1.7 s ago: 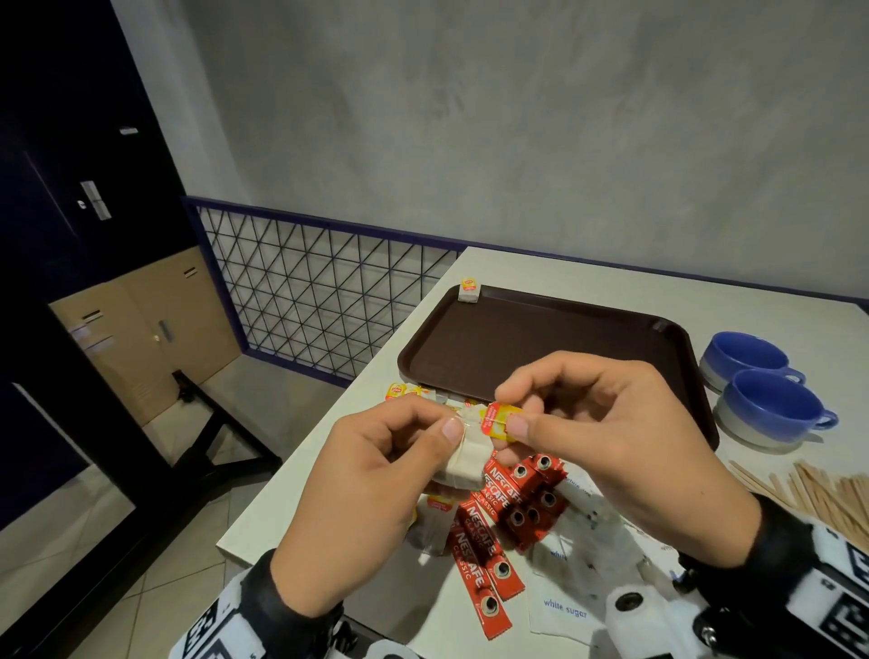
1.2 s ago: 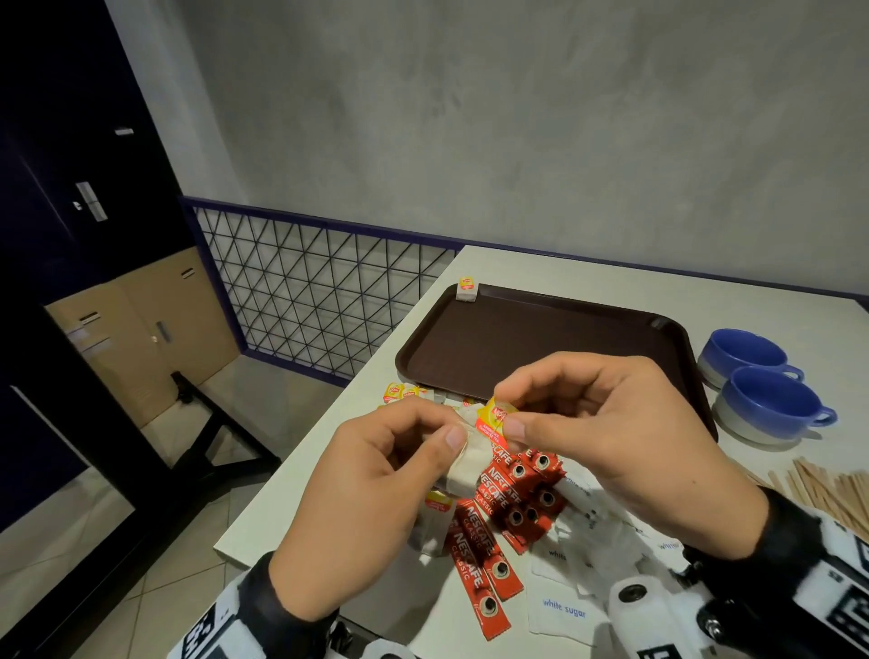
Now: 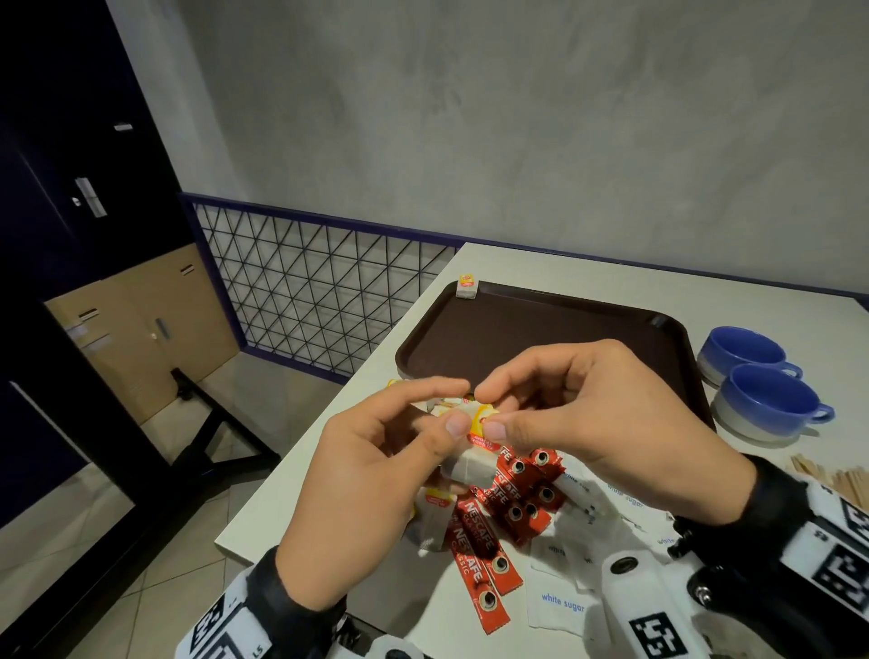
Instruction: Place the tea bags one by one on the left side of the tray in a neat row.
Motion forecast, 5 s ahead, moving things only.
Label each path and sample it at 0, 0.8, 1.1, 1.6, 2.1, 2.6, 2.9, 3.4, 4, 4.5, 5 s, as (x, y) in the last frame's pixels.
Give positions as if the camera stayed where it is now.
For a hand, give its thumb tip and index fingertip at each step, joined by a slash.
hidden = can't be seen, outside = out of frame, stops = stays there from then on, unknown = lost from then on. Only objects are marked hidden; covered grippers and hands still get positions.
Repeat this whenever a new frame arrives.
Lipton tea bag: (471, 450) (466, 437) (462, 432) (482, 321) (459, 304) (454, 292) (460, 290) stops
bunch of Lipton tea bags: hidden hidden hidden (384, 480) (380, 481) (383, 483) (381, 482) (365, 449) (356, 470) (390, 446) (439, 456)
left hand: (466, 418)/(467, 393) (486, 473)/(471, 446) (483, 469)/(476, 435) (382, 466)/(389, 456) (399, 491)/(390, 401) (393, 498)/(383, 463) (384, 476)/(395, 467) (373, 449)/(394, 460) (374, 477)/(383, 457) (400, 445)/(383, 392) (458, 454)/(426, 401)
right hand: (489, 436)/(483, 404) (485, 431)/(477, 398) (473, 419)/(473, 395) (482, 307)/(482, 298) (467, 294)/(464, 288) (463, 284)/(457, 277) (472, 287)/(461, 280) (467, 275)/(464, 274) (467, 261)/(469, 262) (406, 362)/(403, 350) (446, 452)/(446, 441)

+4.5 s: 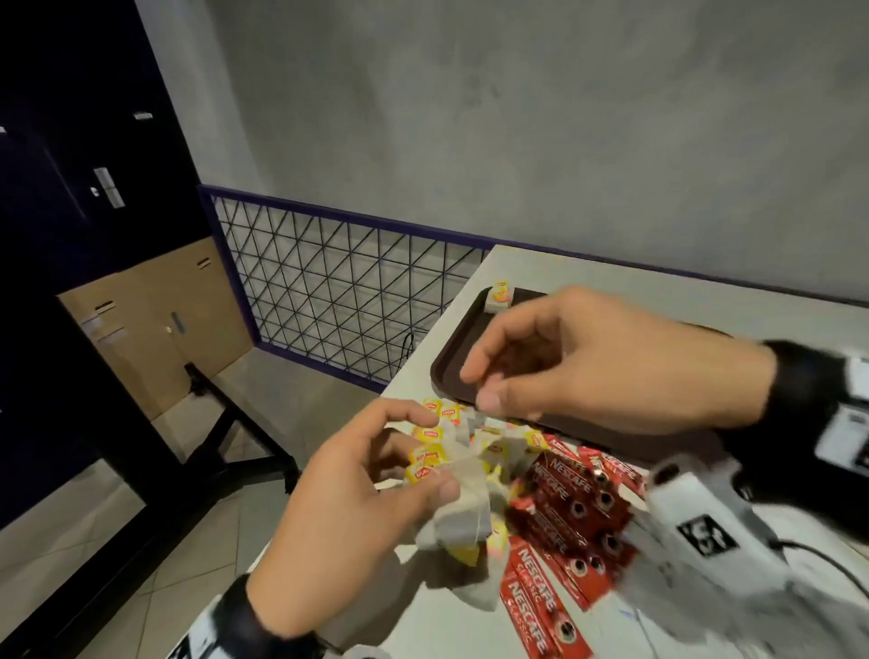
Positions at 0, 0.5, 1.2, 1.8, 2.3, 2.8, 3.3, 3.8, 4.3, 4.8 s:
bunch of Lipton tea bags: (448, 496) (515, 518) (502, 496) (524, 500) (498, 464) (582, 518) (528, 461) (486, 456) (557, 527) (569, 544)
Lipton tea bag: hidden hidden hidden (690, 581) (681, 541) (679, 571) (614, 478) (563, 484) (633, 587) (644, 605)
left hand: (458, 493)/(440, 430) (540, 519)/(494, 446) (538, 516)/(545, 476) (558, 494)/(570, 508) (527, 451)/(530, 480) (655, 581)/(643, 538) (592, 478)/(564, 536) (537, 462)/(518, 508) (615, 552)/(618, 609) (632, 574)/(649, 620)
right hand: (474, 402)/(469, 385) (524, 515)/(521, 499) (554, 490)/(548, 461) (712, 536)/(688, 534) (676, 536)/(674, 475) (684, 568)/(659, 492) (604, 608)/(585, 591) (620, 653)/outside (665, 552)/(658, 504) (673, 514)/(656, 509)

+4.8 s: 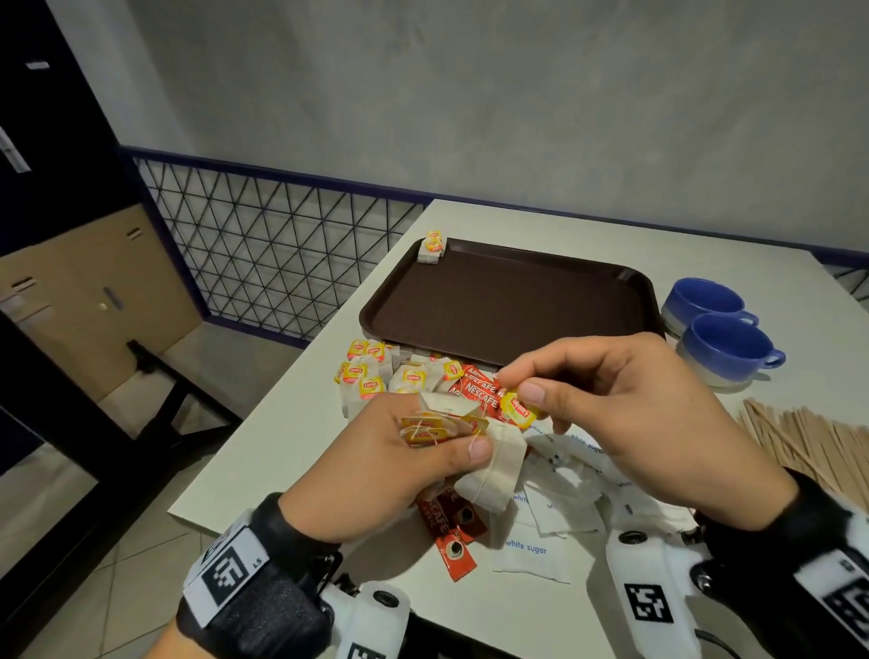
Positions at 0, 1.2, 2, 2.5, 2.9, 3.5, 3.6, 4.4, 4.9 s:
bunch of Lipton tea bags: (437, 423) (398, 404) (309, 375) (297, 357) (302, 338) (353, 233) (365, 235) (391, 264) (389, 265)
Lipton tea bag: (494, 462) (467, 429) (413, 256) (424, 254) (422, 249) hidden hidden hidden hidden
left hand: (491, 443)/(490, 467) (447, 410)/(435, 436) (330, 411)/(347, 373) (321, 383)/(339, 361) (320, 362)/(336, 345) (370, 247)/(377, 249) (386, 249)/(391, 249) (418, 272)/(414, 267) (398, 257)/(414, 263)
right hand: (525, 392)/(506, 387) (490, 422)/(490, 407) (421, 252)/(420, 238) (431, 250)/(428, 244) (430, 238)/(429, 238) (369, 225)/(368, 217) (379, 223)/(379, 214) (400, 253)/(399, 241) (416, 260)/(410, 248)

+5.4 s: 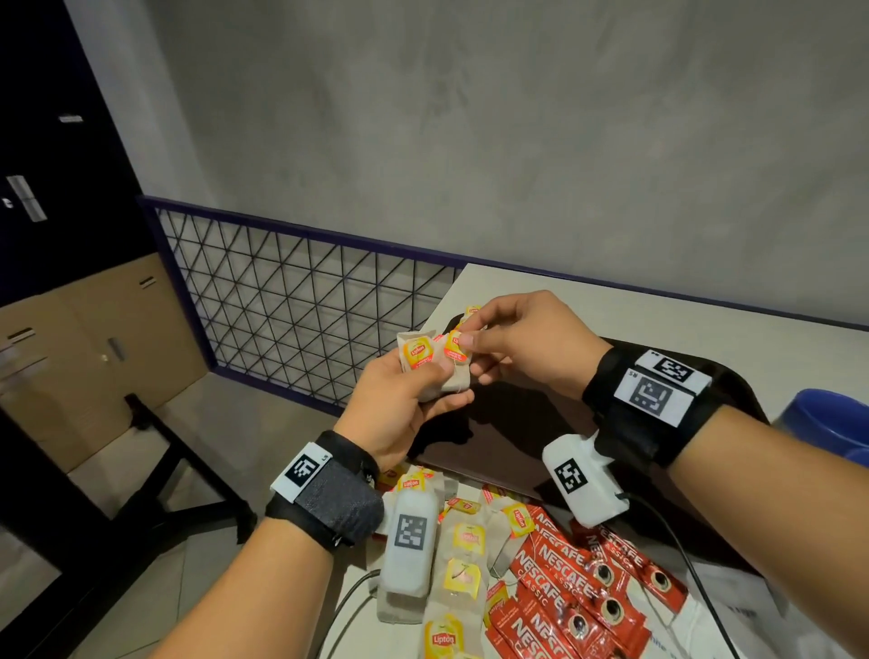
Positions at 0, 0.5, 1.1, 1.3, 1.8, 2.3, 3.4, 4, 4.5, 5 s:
bunch of Lipton tea bags: (418, 356) (413, 354) (417, 356) (416, 355) (392, 353) (399, 357) (424, 361) (430, 365) (398, 349) (398, 350)
Lipton tea bag: (455, 361) (453, 363) (458, 367) (458, 367) (458, 347) (461, 345) (455, 341) hidden hidden hidden
Lipton tea bag: hidden hidden hidden hidden hidden hidden hidden (450, 372) (465, 338) (454, 357)
left hand: (449, 365)/(454, 349) (439, 346)/(452, 347) (443, 351)/(456, 348) (441, 348)/(456, 348) (414, 363)/(416, 363) (414, 374)/(418, 362) (425, 389)/(450, 362) (449, 377)/(465, 370) (408, 359)/(425, 361) (410, 360)/(424, 363)
right hand: (463, 342)/(464, 338) (468, 343)/(466, 335) (466, 342)/(461, 335) (466, 341)/(461, 331) (468, 332)/(465, 327) (467, 332)/(466, 328) (447, 309)/(450, 312) (441, 351)/(438, 342) (475, 321)/(476, 319) (454, 350)/(457, 342)

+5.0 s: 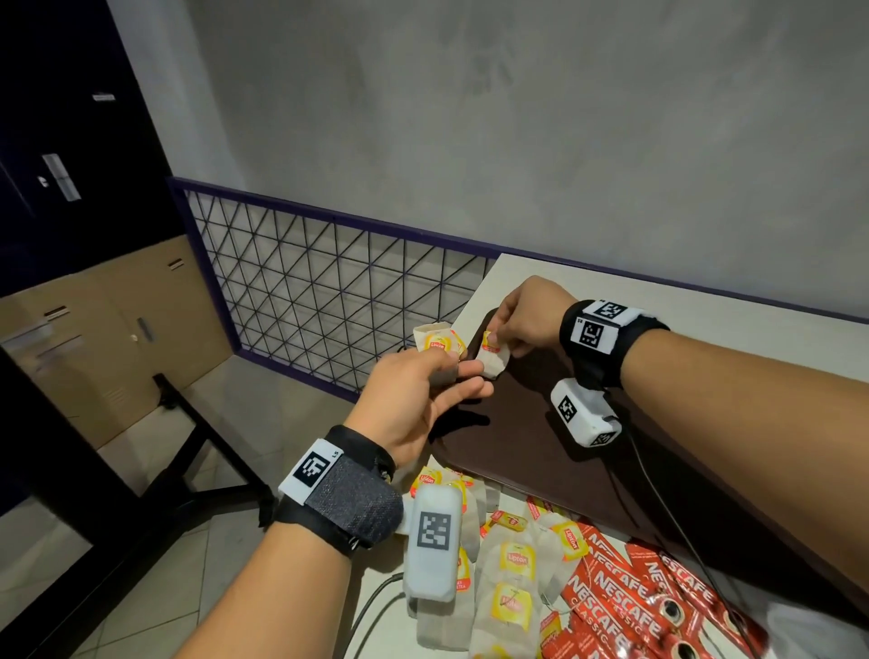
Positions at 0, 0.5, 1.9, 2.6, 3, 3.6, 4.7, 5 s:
bunch of Lipton tea bags: (439, 345) (455, 352) (464, 349) hidden hidden hidden hidden hidden
Lipton tea bag: hidden hidden (490, 360) (485, 345) (486, 333) (492, 334) (485, 363) (489, 348)
Lipton tea bag: hidden hidden hidden (431, 330) (426, 332) (417, 326) (429, 331) (412, 328)
left hand: (452, 357)/(466, 360) (455, 383)/(482, 367) (480, 363)/(495, 355) (454, 353)/(456, 334) (466, 360)/(455, 335) (460, 359)/(445, 333) (476, 355)/(458, 336) (447, 347)/(436, 338)
right hand: (493, 345)/(496, 337) (499, 316)/(494, 312) (497, 336)/(483, 330) (500, 319)/(485, 314) (503, 311)/(490, 303) (507, 309)/(492, 302) (488, 329)/(483, 320) (499, 333)/(494, 322)

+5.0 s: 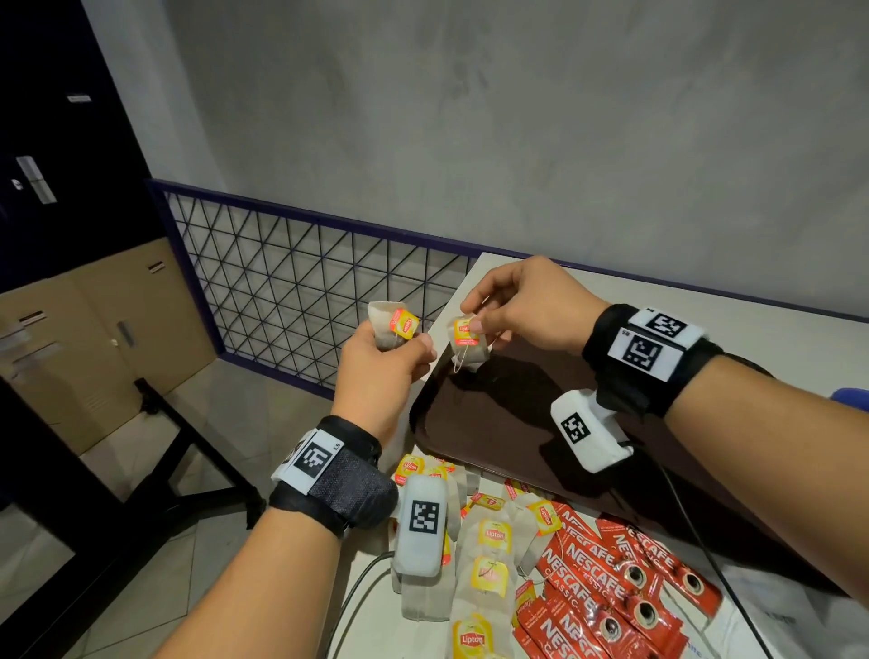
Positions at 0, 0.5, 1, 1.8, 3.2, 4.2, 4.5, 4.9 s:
Lipton tea bag: (467, 341) (469, 370) (461, 366) hidden hidden hidden hidden hidden
Lipton tea bag: (394, 323) (388, 322) (394, 322) (461, 341) (457, 359) (457, 352) (456, 362) (459, 379)
left hand: (427, 340)/(417, 332) (409, 343)/(409, 333) (402, 344)/(411, 334) (443, 333)/(476, 334) (447, 352)/(457, 356) (451, 345)/(443, 323) (429, 336)/(410, 333) (437, 368)/(447, 376)
right hand: (476, 326)/(472, 317) (478, 353)/(473, 348) (483, 345)/(483, 341) (478, 325)/(469, 313) (464, 327)/(451, 316) (467, 331)/(463, 321) (466, 344)/(464, 336) (468, 366)/(466, 356)

